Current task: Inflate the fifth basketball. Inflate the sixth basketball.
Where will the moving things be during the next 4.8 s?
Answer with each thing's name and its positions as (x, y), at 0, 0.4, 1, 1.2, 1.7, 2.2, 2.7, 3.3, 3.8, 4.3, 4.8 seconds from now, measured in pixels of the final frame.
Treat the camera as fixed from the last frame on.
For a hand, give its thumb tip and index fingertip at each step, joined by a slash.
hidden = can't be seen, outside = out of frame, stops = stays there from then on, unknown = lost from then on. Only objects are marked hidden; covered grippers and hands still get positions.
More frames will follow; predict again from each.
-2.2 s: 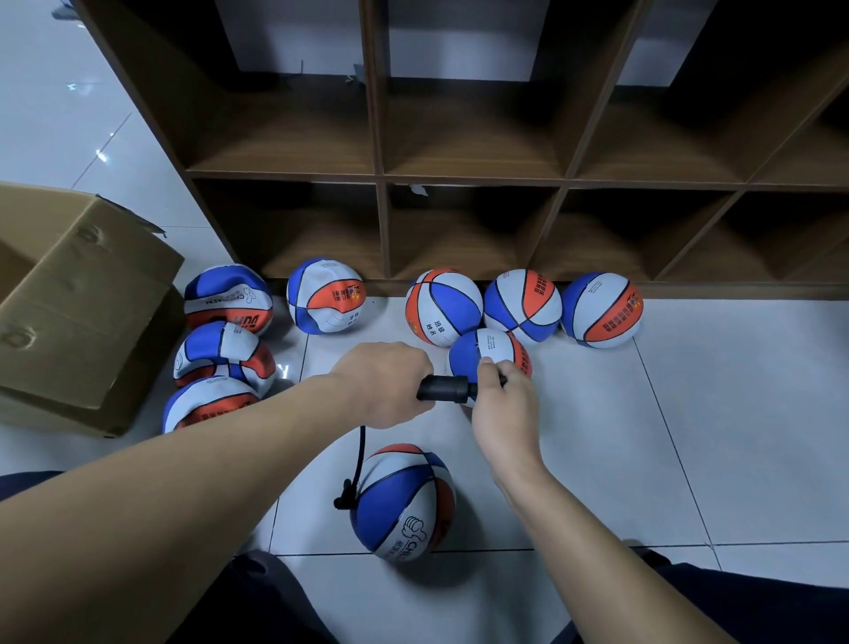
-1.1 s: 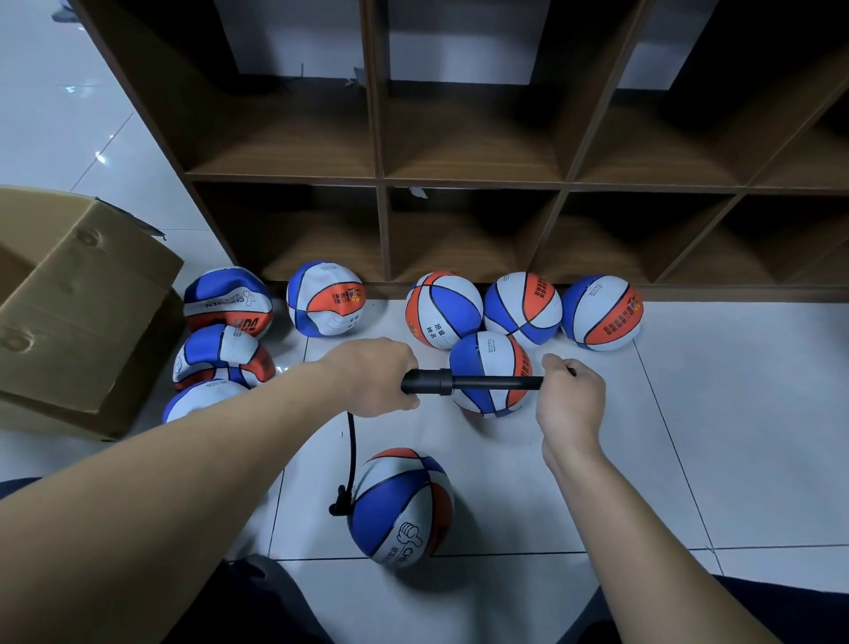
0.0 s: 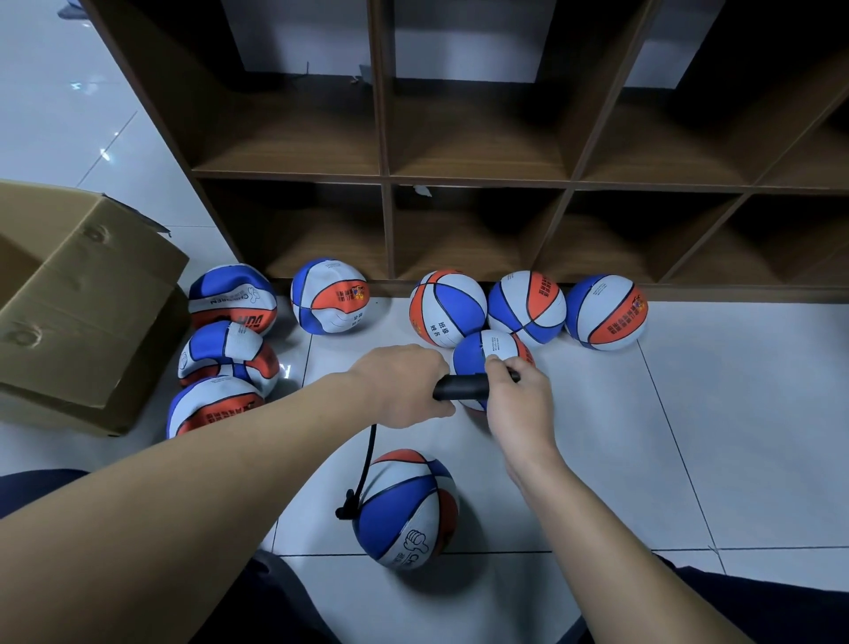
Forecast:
black hand pump with hose: (444, 388) (422, 381) (417, 388) (424, 386) (422, 370) (369, 403) (382, 437) (400, 443) (408, 450) (358, 399) (423, 323)
blue, white and orange basketball: (406, 510) (406, 510) (406, 510) (406, 510) (406, 510) (415, 493) (420, 483) (425, 485) (427, 488) (430, 482) (524, 477)
left hand: (451, 401)/(428, 398) (428, 399)/(406, 394) (420, 396)/(396, 397) (430, 394)/(406, 394) (428, 380)/(411, 377) (371, 418)/(348, 413) (391, 467)/(376, 455) (389, 458)/(385, 455) (385, 462)/(385, 463) (356, 422)/(343, 417) (451, 362)/(447, 348)
right hand: (493, 359)/(488, 382) (535, 350)/(539, 372) (512, 353)/(505, 374) (489, 351)/(483, 374) (470, 346)/(471, 366) (389, 512)/(403, 433) (399, 486)/(426, 420) (393, 513)/(424, 430) (395, 523)/(420, 433) (398, 517)/(426, 421) (494, 513)/(523, 420)

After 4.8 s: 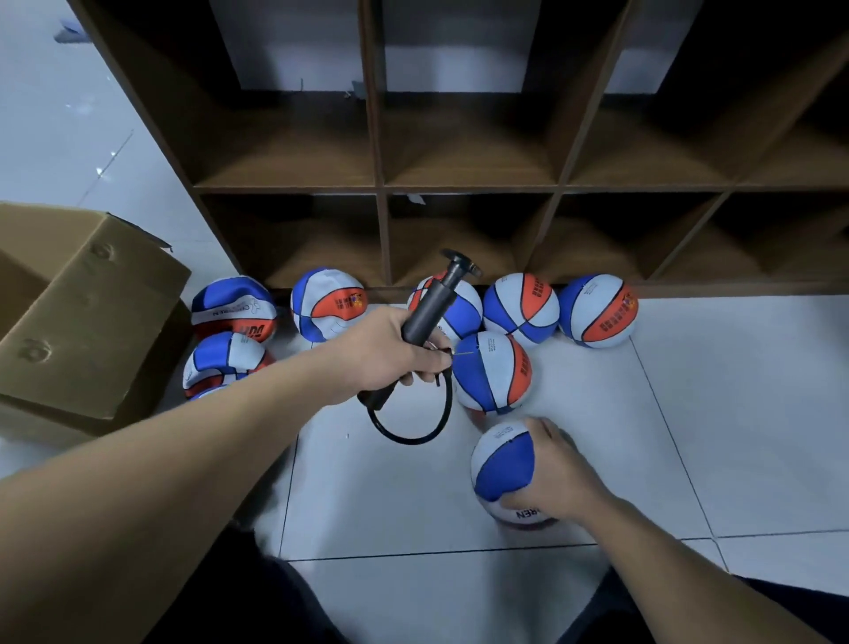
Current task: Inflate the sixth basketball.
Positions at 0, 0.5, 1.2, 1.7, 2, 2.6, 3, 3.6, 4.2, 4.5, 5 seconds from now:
black hand pump with hose: (419, 325) (434, 328) (366, 313) (277, 310) (265, 297) (295, 291) (327, 315) (353, 325) (357, 326) (362, 325) (364, 326)
blue, white and orange basketball: (523, 473) (588, 374) (579, 367) stops
blue, white and orange basketball: (329, 304) (329, 304) (329, 304) (327, 301) (328, 307) (366, 350) (405, 392) (409, 403) stops
left hand: (447, 362)/(443, 349) (462, 358)/(457, 350) (389, 334)/(387, 331) (301, 331)/(297, 330) (292, 308)/(287, 311) (313, 306)/(314, 304) (356, 339)/(349, 335) (375, 349)/(369, 344) (377, 350)/(373, 345) (384, 347)/(380, 342) (385, 346)/(381, 344)
right hand: (495, 508)/(520, 417) (558, 397)/(594, 329) (483, 315)/(491, 312) (328, 301)/(344, 271) (310, 299)/(339, 263) (340, 341)/(368, 322) (376, 372)/(405, 363) (384, 377)/(421, 374) (387, 377)/(429, 377) stops

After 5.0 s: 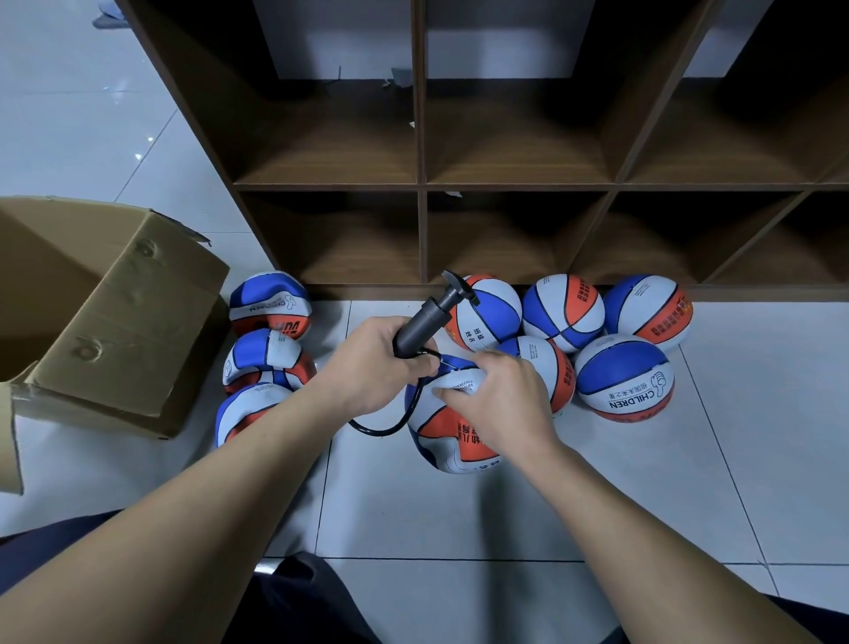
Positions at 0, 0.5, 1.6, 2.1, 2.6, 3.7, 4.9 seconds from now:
black hand pump with hose: (411, 339) (418, 345) (414, 350) (417, 359) (423, 367) (427, 400) (430, 409)
blue, white and orange basketball: (456, 414) (461, 416) (465, 426) (470, 425) (474, 432) (477, 469) (477, 469)
left hand: (433, 360)/(429, 357) (431, 366)/(426, 358) (428, 373)/(421, 372) (434, 385)/(422, 389) (438, 393)/(423, 397) (426, 416)/(410, 416) (426, 412)/(406, 417)
right hand: (437, 388)/(476, 388) (439, 393)/(470, 386) (438, 388)/(457, 370) (443, 399)/(461, 394) (441, 405)/(458, 400) (507, 367)/(486, 381) (530, 380)/(537, 407)

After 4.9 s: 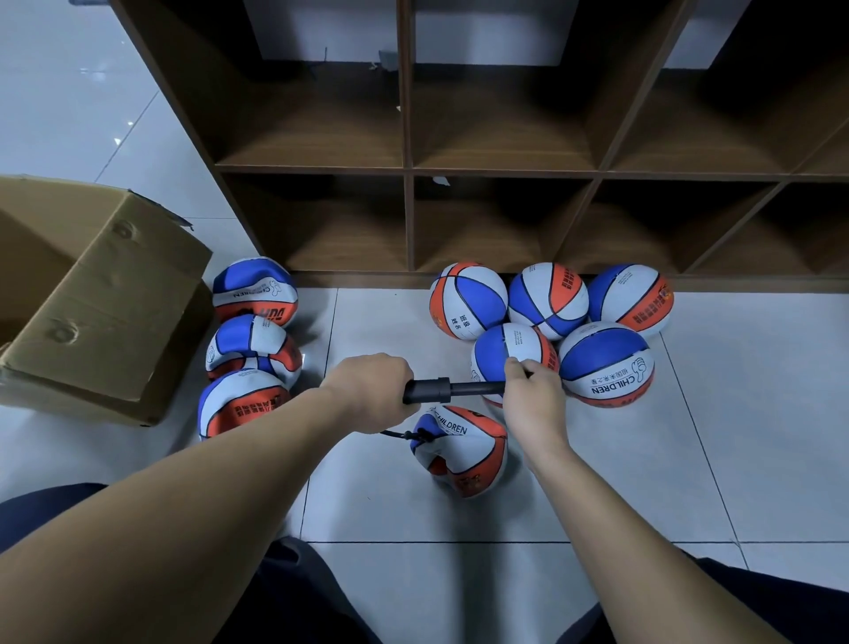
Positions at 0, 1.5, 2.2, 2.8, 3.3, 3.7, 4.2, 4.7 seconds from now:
black hand pump with hose: (414, 392) (410, 386) (422, 385) (434, 393) (412, 380) (419, 384) (434, 390) (435, 389)
left hand: (410, 395)/(390, 400) (407, 395)/(390, 394) (417, 388)/(401, 391) (431, 398)/(418, 395) (407, 387)/(391, 387) (416, 388)/(399, 391) (432, 394)/(415, 395) (435, 399)/(417, 398)
right hand: (513, 363)/(519, 389) (534, 369)/(545, 373) (511, 366)/(515, 389) (481, 367)/(480, 396) (542, 358)/(554, 379) (531, 367)/(533, 387) (495, 367)/(498, 393) (490, 361)/(497, 389)

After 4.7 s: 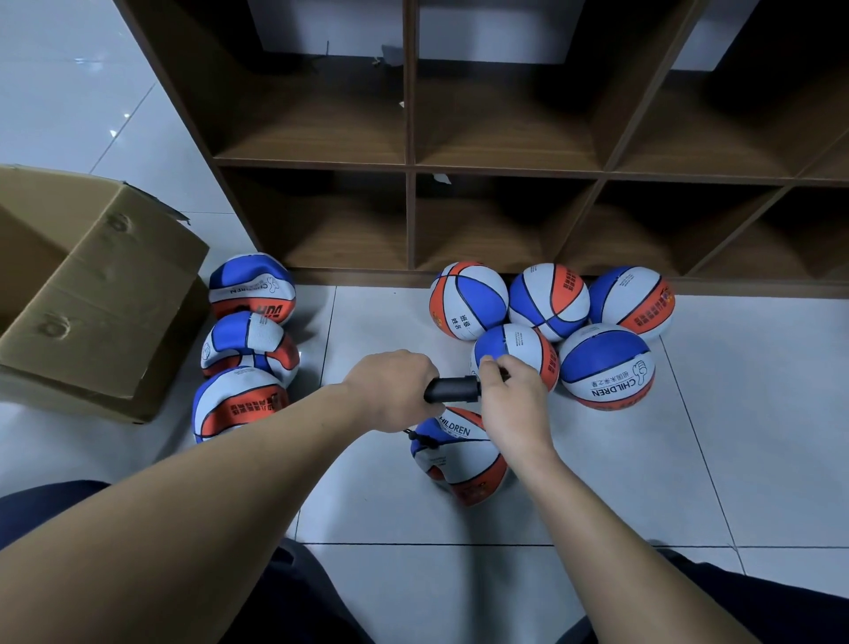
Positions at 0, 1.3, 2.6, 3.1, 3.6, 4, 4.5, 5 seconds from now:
left hand: (435, 401)/(416, 399) (432, 389)/(418, 391) (426, 386)/(409, 385) (440, 395)/(421, 392) (447, 397)/(424, 395) (419, 393)/(402, 391) (424, 390)/(409, 389) (435, 399)/(418, 398)
right hand: (491, 362)/(498, 391) (505, 360)/(509, 389) (548, 357)/(554, 379) (509, 365)/(512, 391) (494, 363)/(499, 389) (549, 359)/(564, 380) (539, 364)/(545, 385) (499, 371)/(504, 396)

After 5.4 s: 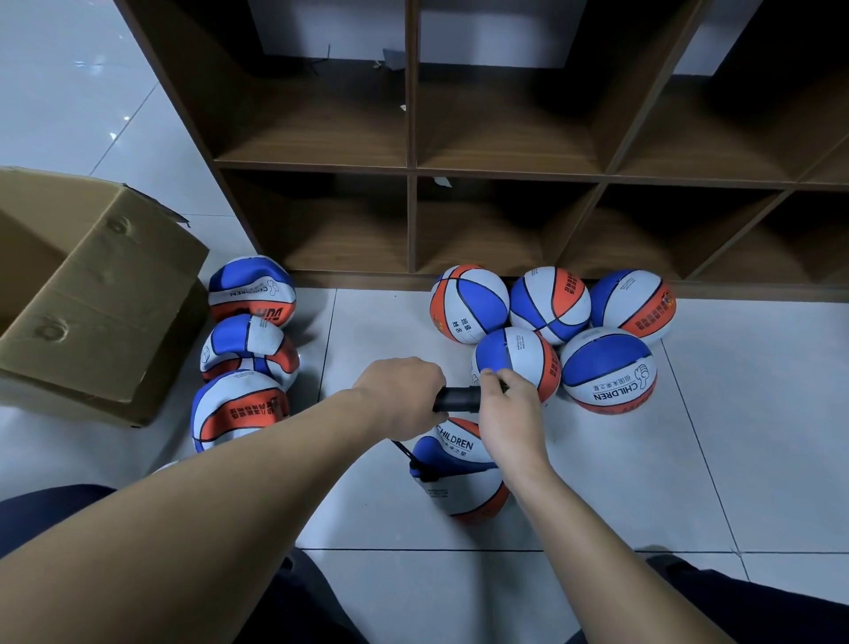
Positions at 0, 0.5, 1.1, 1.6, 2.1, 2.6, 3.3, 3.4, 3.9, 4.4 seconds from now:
black hand pump with hose: (443, 400) (425, 388) (435, 393) (444, 400) (446, 395) (428, 382) (443, 395) (447, 394) (441, 385) (437, 382)
left hand: (442, 406)/(426, 403) (422, 396)/(406, 396) (433, 396)/(417, 396) (443, 403)/(426, 403) (446, 402)/(429, 401) (428, 390)/(414, 388) (443, 401)/(427, 398) (447, 403)/(431, 398) (441, 398)/(422, 393) (436, 390)/(421, 390)
right hand: (491, 373)/(492, 400) (553, 371)/(569, 384) (522, 376)/(523, 398) (491, 375)/(492, 402) (492, 370)/(500, 394) (557, 366)/(561, 386) (500, 375)/(501, 402) (496, 372)/(496, 399) (516, 360)/(522, 388) (568, 349)/(563, 376)

